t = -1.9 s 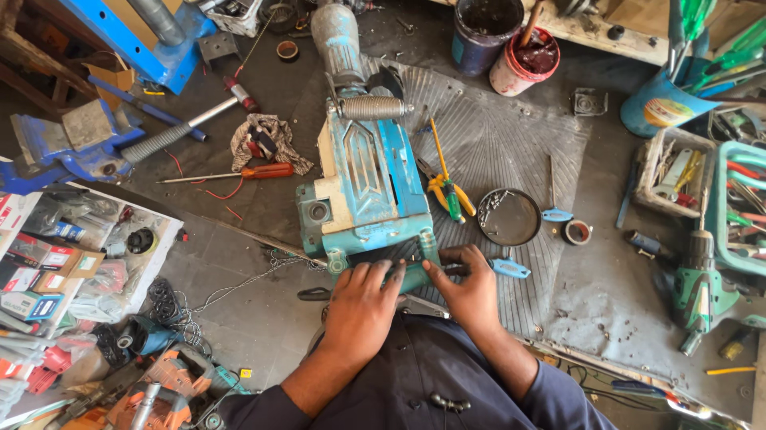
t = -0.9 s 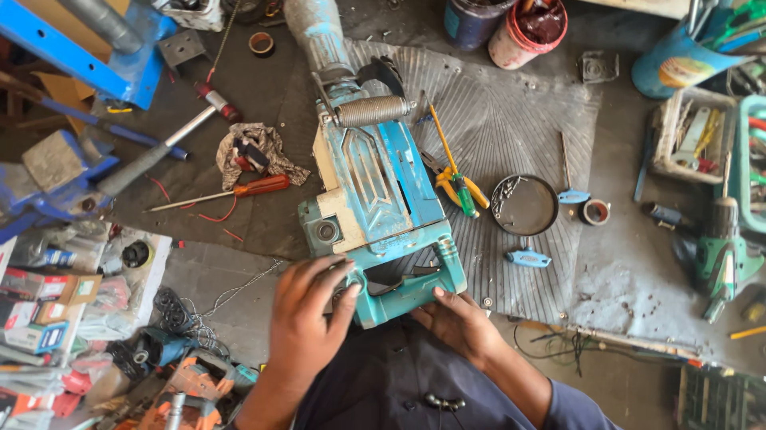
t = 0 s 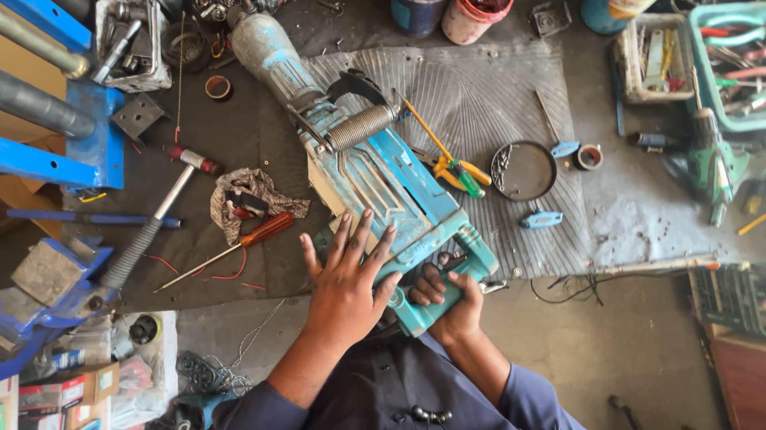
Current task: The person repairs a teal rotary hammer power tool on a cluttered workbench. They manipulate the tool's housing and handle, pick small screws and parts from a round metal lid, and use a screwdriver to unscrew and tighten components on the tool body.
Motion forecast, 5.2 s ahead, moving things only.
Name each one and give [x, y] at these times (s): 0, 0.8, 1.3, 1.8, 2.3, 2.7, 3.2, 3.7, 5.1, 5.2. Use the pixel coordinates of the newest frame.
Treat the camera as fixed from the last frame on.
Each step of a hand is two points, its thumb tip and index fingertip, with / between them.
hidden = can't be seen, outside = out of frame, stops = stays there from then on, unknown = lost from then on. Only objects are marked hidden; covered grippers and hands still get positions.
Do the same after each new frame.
teal rotary hammer: [365, 173] [338, 167] [320, 165] [317, 172] [325, 165] [328, 165] [324, 160] stops
teal rear handle housing: [443, 277] [422, 265] [396, 268] [387, 269] [397, 259] [406, 272] stops
blue T-handle hex key: [561, 142] [561, 142] [561, 142] [561, 142] [561, 132] [548, 248] [488, 279] [486, 287] [509, 291] [512, 281]
left hand: [398, 275]/[393, 226] [398, 283]/[318, 237] [386, 264]/[361, 214] [375, 250]/[292, 233] [370, 256]/[304, 235] [372, 266]/[402, 204] [379, 251]/[416, 226] [375, 251]/[407, 231] stops
right hand: [454, 273]/[445, 267] [418, 303]/[415, 292] [452, 296]/[446, 248] [511, 198]/[516, 183] [564, 132]/[554, 115] [509, 235]/[507, 253] [490, 262]/[488, 291] [483, 274]/[480, 303] [459, 307]/[481, 271] [474, 276]/[493, 249]

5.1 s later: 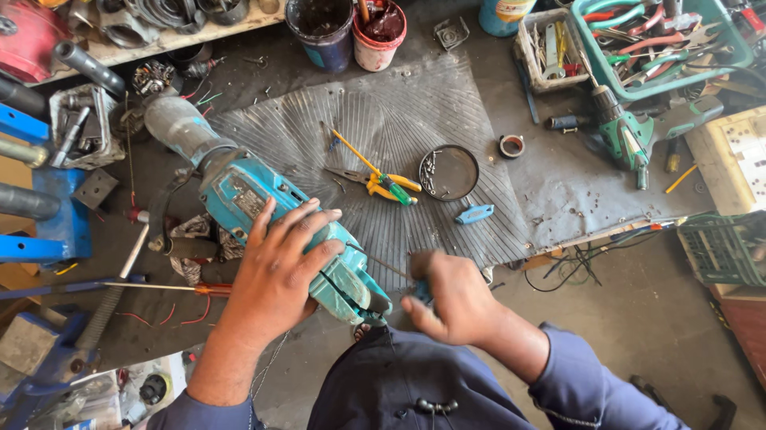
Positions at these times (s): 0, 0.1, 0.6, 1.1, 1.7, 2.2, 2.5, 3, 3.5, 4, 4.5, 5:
teal rear handle housing: [349, 289] [349, 289] [352, 291] [349, 294] [349, 290] [347, 288] [348, 289] [351, 289] [351, 291] [341, 278] [338, 277] [344, 281]
blue T-handle hex key: [414, 284] [418, 275] [403, 275] [408, 299] [409, 298] [414, 297] [411, 291] [421, 291] [535, 203] stops
left hand: [317, 272]/[337, 248] [315, 271]/[337, 247] [318, 279]/[338, 247] [323, 282]/[339, 249] [329, 284]/[342, 246] [322, 268]/[344, 240] [328, 278]/[344, 241] [326, 281]/[343, 241] [326, 275]/[351, 229] [312, 282]/[336, 221] [321, 266]/[244, 265] [332, 261]/[264, 276]
right hand: [403, 309]/[418, 271] [412, 278]/[427, 249] [409, 281]/[415, 259] [398, 271]/[380, 273] [404, 237]/[399, 249] [432, 294]/[417, 273] [430, 312]/[405, 282] [428, 309]/[404, 285] [458, 226]/[480, 192] [349, 313]/[336, 287] [358, 319]/[336, 272] [353, 249]/[355, 233]

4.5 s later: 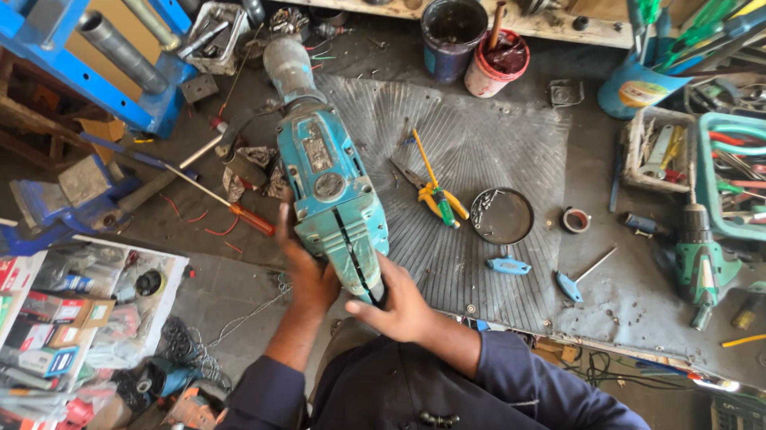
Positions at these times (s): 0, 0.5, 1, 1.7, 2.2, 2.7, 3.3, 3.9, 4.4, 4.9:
blue T-handle hex key: [574, 282] [574, 282] [574, 282] [534, 304] [426, 307] [414, 308] [405, 306] [417, 301] stops
left hand: [344, 240]/[280, 204] [355, 241]/[292, 221] [331, 263]/[281, 228] [387, 348]/[394, 333] [423, 326]/[422, 317] [416, 329]/[407, 312] [417, 322]/[398, 318] [416, 327]/[447, 363] [422, 329]/[407, 306] [433, 341]/[453, 351]
right hand: [351, 304]/[353, 252] [379, 241]/[387, 228] [431, 257]/[447, 221] [549, 304]/[543, 298] [432, 267]/[412, 272] [405, 269]/[393, 271] [397, 260]/[390, 264] [404, 264]/[398, 265] [398, 257]/[391, 259] [405, 260]/[390, 256]

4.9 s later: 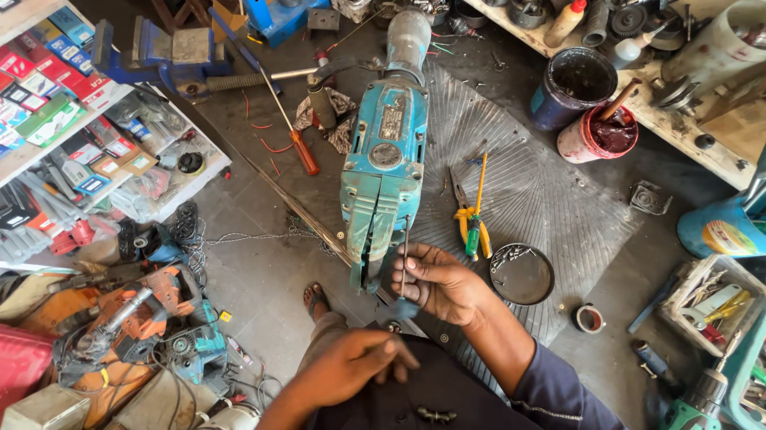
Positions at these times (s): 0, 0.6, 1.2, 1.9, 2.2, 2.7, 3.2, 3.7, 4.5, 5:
teal rear handle housing: [373, 229] [373, 229] [373, 229] [373, 229] [373, 229] [373, 229] [377, 232] [389, 241] [384, 241] [385, 236]
blue T-handle hex key: [403, 299] [409, 303] [411, 307] [408, 311] [330, 355] [286, 177] [285, 154] stops
left hand: [394, 346]/[406, 366] [356, 336]/[372, 347] [375, 340]/[378, 321] [416, 334]/[419, 305] [348, 403]/[357, 370] [289, 192]/[286, 173] [315, 212]/[315, 179] [379, 235]/[375, 171] [365, 225]/[371, 194] [362, 215]/[379, 184]
right hand: [412, 262]/[401, 252] [410, 257]/[400, 255] [407, 254]/[404, 253] [418, 225]/[405, 229] [419, 231]/[409, 234] [422, 255]/[434, 251] [354, 283]/[388, 257] [362, 271]/[378, 254] [349, 273]/[365, 257] [351, 271]/[365, 251]

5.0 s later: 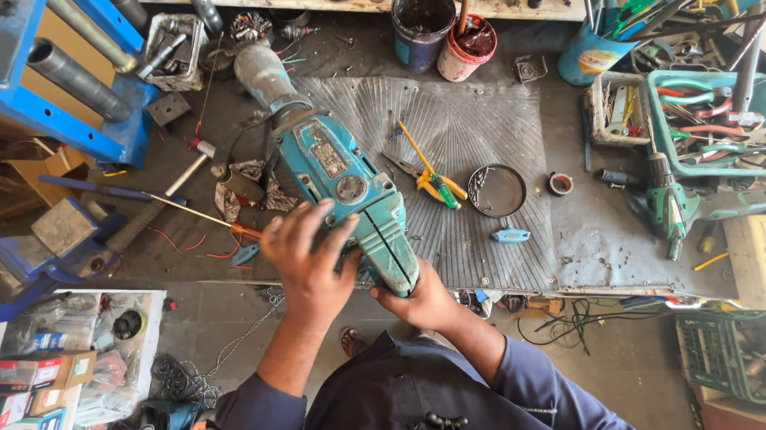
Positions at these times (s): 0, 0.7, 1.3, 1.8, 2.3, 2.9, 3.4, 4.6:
teal rotary hammer: [327, 161] [326, 156] [327, 158] [327, 155] [327, 155] [327, 155] [319, 148] [313, 141]
teal rear handle housing: [388, 247] [393, 265] [391, 275] [388, 274] [390, 261] [382, 262] [388, 258] [394, 262]
left hand: [356, 246]/[356, 213] [390, 243]/[407, 235] [398, 255]/[411, 247] [334, 304]/[304, 273] [371, 281]/[374, 233] [367, 253]/[402, 197] [366, 265]/[369, 183] [367, 269]/[411, 210]
right hand: [377, 294]/[374, 270] [376, 292]/[387, 269] [376, 306]/[381, 278] [381, 316]/[383, 293] [386, 303]/[384, 289] [379, 306]/[377, 281] [385, 304]/[385, 292] [386, 303]/[384, 286]

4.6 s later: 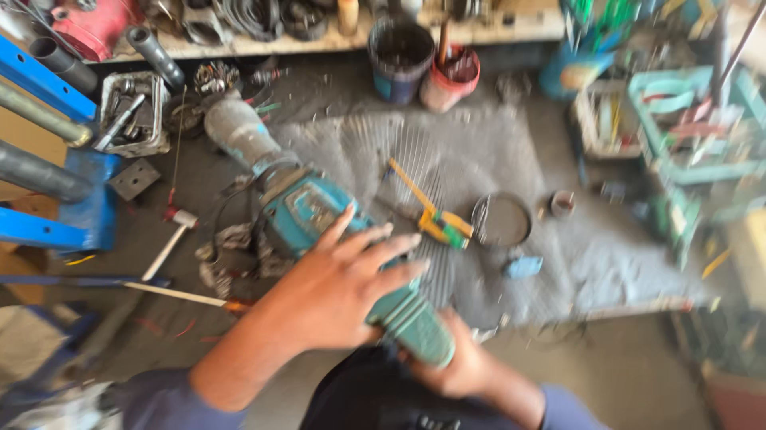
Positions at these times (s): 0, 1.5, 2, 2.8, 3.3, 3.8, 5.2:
teal rotary hammer: [311, 215] [334, 228] stops
teal rear handle housing: [409, 320] [392, 319] [388, 316] [381, 316] stops
small metal screw: [427, 284] [427, 284] [423, 279] [405, 289] [408, 287] [399, 281] [415, 286]
left hand: [382, 334]/[422, 266] [370, 321]/[372, 242] [361, 316]/[369, 241] [359, 313]/[362, 239] stops
right hand: [403, 356]/[398, 338] [434, 294]/[433, 284] [424, 282]/[415, 274] [393, 282]/[397, 277] [385, 286]/[402, 284] [386, 285]/[396, 285] [403, 290]/[397, 278]

